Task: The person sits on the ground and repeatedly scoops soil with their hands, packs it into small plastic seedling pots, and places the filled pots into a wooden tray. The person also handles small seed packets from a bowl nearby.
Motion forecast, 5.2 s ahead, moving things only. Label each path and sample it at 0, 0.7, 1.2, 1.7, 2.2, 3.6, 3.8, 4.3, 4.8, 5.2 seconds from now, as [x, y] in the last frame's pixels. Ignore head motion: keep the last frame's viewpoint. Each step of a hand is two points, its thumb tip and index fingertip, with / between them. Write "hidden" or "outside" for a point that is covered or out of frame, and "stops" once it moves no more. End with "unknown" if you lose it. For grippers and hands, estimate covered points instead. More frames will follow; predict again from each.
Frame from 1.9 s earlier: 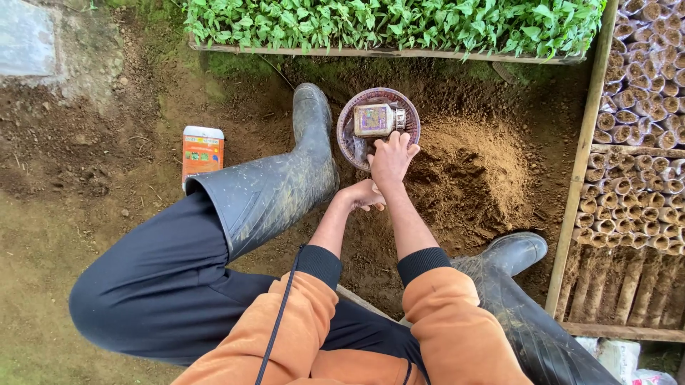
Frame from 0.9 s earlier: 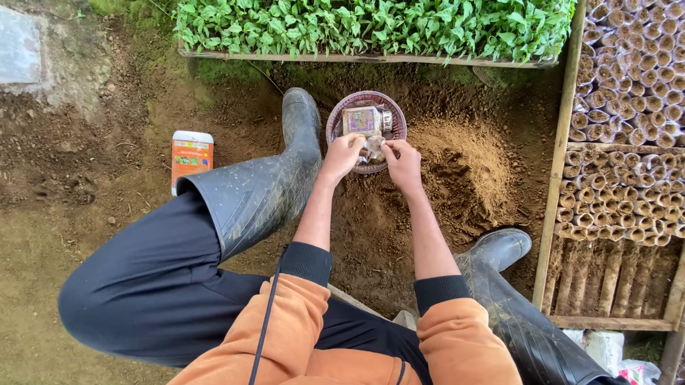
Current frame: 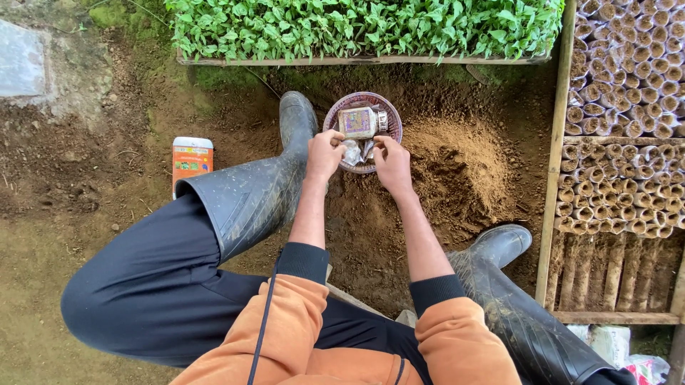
small clear plastic seedling pot: [369, 150] [455, 177] [495, 174] [497, 177] [486, 181] [471, 178] [464, 165] [437, 143] [418, 183] [415, 190]
left hand: [347, 148]/[346, 139] [445, 149]/[445, 154] [480, 182]/[477, 181] [493, 171]/[492, 155] [479, 167]/[487, 149] [460, 155]/[466, 132] [456, 150]/[463, 125] [430, 170]/[442, 173] [415, 205]/[415, 207] [412, 199]/[416, 192]
right hand: [376, 149]/[374, 140] [466, 182]/[459, 178] [496, 187]/[491, 179] [497, 185]/[491, 180] [500, 185]/[504, 176] [458, 185]/[499, 159] [443, 194]/[481, 168] [423, 156]/[451, 141] [442, 168]/[447, 154] [429, 197]/[432, 170]

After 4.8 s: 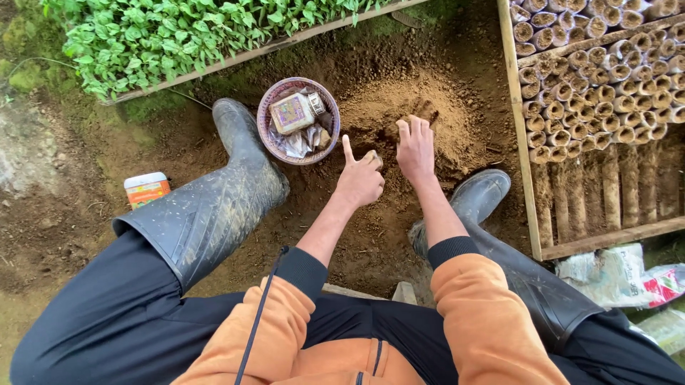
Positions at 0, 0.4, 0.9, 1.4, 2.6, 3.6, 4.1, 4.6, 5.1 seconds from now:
small clear plastic seedling pot: [374, 160] [379, 167] [374, 162] [377, 168] [383, 170] [370, 143] [366, 165] [374, 168] [372, 167]
left hand: [376, 184]/[379, 185] [377, 177]/[381, 168] [374, 190]/[376, 187] [378, 190]/[377, 186] [386, 189]/[383, 179] [367, 165]/[379, 162] [367, 183]/[373, 185] [374, 191]/[375, 185] [374, 191]/[376, 183]
right hand: [400, 136]/[399, 121] [387, 173]/[381, 144] [400, 158]/[389, 147] [391, 178]/[379, 149] [391, 183]/[380, 137] [360, 191]/[371, 174] [380, 171]/[383, 143] [389, 180]/[380, 151] [389, 187]/[407, 159]

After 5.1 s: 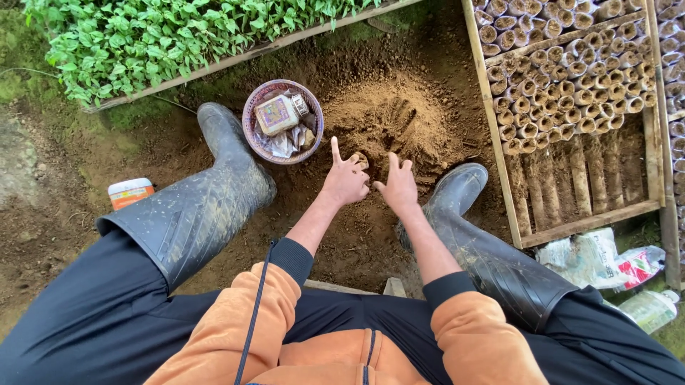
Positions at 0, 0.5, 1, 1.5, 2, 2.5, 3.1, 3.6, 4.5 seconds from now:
small clear plastic seedling pot: [359, 161] [362, 165] [359, 167] [359, 162] [344, 161] [363, 154] [369, 151] [363, 150] [364, 148]
left hand: [362, 185]/[363, 178] [360, 185]/[363, 176] [352, 176]/[354, 179] [348, 147]/[365, 154] [339, 150]/[350, 152] [359, 146]/[364, 149] [366, 141]/[379, 139] [360, 142]/[369, 143] [360, 140]/[367, 145]
right hand: [376, 181]/[392, 154] [371, 172]/[361, 159] [369, 166]/[370, 164] [356, 170]/[355, 167] [373, 167]/[367, 158] [366, 157]/[371, 142] [365, 158]/[372, 149] [392, 144]/[390, 144] [373, 149]/[376, 142]

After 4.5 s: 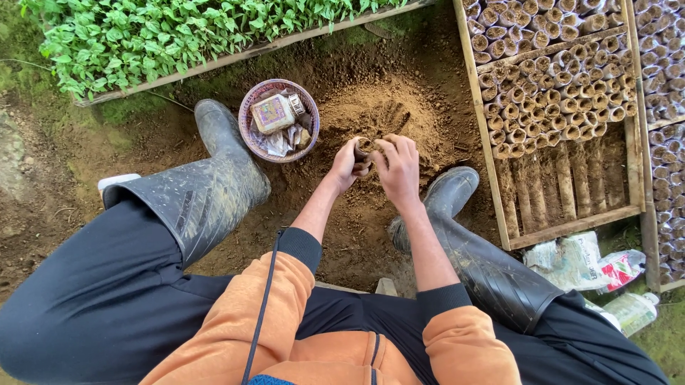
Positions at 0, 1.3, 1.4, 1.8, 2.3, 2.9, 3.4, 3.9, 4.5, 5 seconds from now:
small clear plastic seedling pot: [364, 149] [341, 147] [338, 148] [352, 149] [365, 150] [369, 147] [371, 145] [367, 150] stops
left hand: [361, 141]/[367, 146] [340, 132]/[346, 136] [336, 133]/[343, 138] [350, 137]/[358, 143] [363, 135]/[373, 137] [364, 134]/[374, 134] [364, 134]/[377, 135] [368, 136]/[374, 145] stops
right hand: [374, 149]/[376, 142] [361, 164]/[363, 141] [363, 163]/[361, 144] [373, 144]/[373, 135] [360, 165]/[371, 139] [363, 161]/[370, 139] [363, 162]/[364, 142] [374, 155]/[373, 142] [382, 160]/[362, 140] [368, 161]/[365, 146]

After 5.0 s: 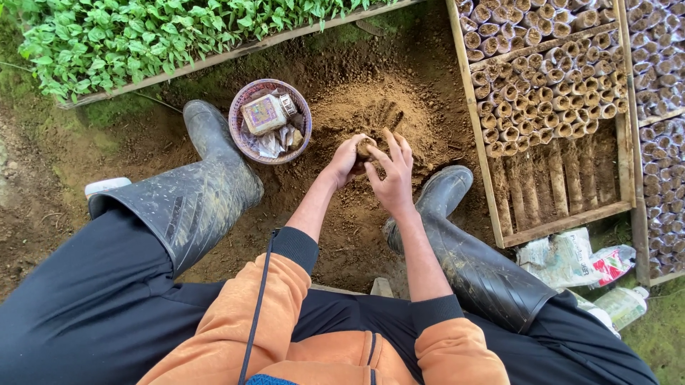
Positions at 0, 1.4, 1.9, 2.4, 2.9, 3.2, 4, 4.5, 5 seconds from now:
small clear plastic seedling pot: [365, 148] [366, 147] [361, 147] [354, 140] [345, 144] [357, 145] [368, 148] [371, 150] [373, 153]
left hand: [365, 133]/[373, 143] [369, 133]/[376, 136] [362, 132]/[369, 139] [353, 125]/[362, 133] [343, 130]/[350, 138] [359, 130]/[366, 140] [364, 135]/[374, 140] [367, 135]/[377, 143] [371, 133]/[379, 142]
right hand: [369, 163]/[367, 147] [360, 161]/[360, 146] [355, 161]/[360, 141] [373, 151]/[378, 129] [378, 146]/[370, 140] [357, 148]/[365, 130] [357, 166]/[363, 140] [366, 166]/[369, 145] [366, 164]/[377, 132]

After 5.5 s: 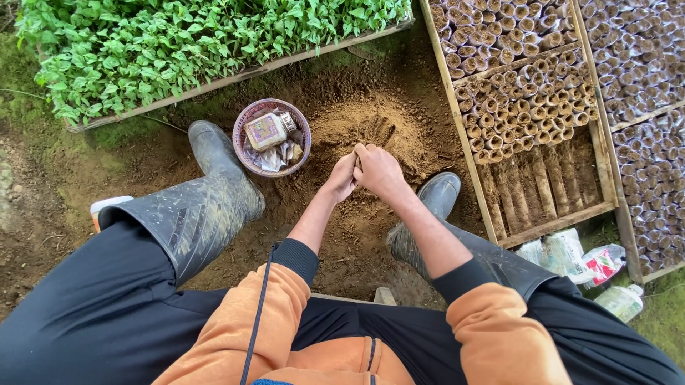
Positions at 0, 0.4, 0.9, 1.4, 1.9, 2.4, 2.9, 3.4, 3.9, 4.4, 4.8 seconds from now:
small clear plastic seedling pot: [358, 163] [390, 143] [679, 92] [585, 142] [576, 137] [580, 137] [580, 127] hidden hidden hidden hidden
left hand: [358, 143]/[364, 158] [347, 156]/[353, 169] [360, 170]/[352, 151] [341, 204]/[307, 186] [342, 202]/[314, 181] [343, 205]/[313, 184] [340, 202]/[310, 186] [360, 190]/[340, 179] [332, 169]/[342, 166] [324, 175]/[324, 182] [314, 184]/[316, 184]
right hand: [359, 168]/[361, 155] [390, 155]/[389, 147] [662, 108]/[666, 99] [576, 143]/[577, 148] [583, 137]/[574, 138] [580, 138]/[581, 140] [598, 153]/[592, 152] [488, 177]/[493, 182] [372, 160]/[364, 144] [339, 159]/[331, 152] [292, 161]/[295, 150]

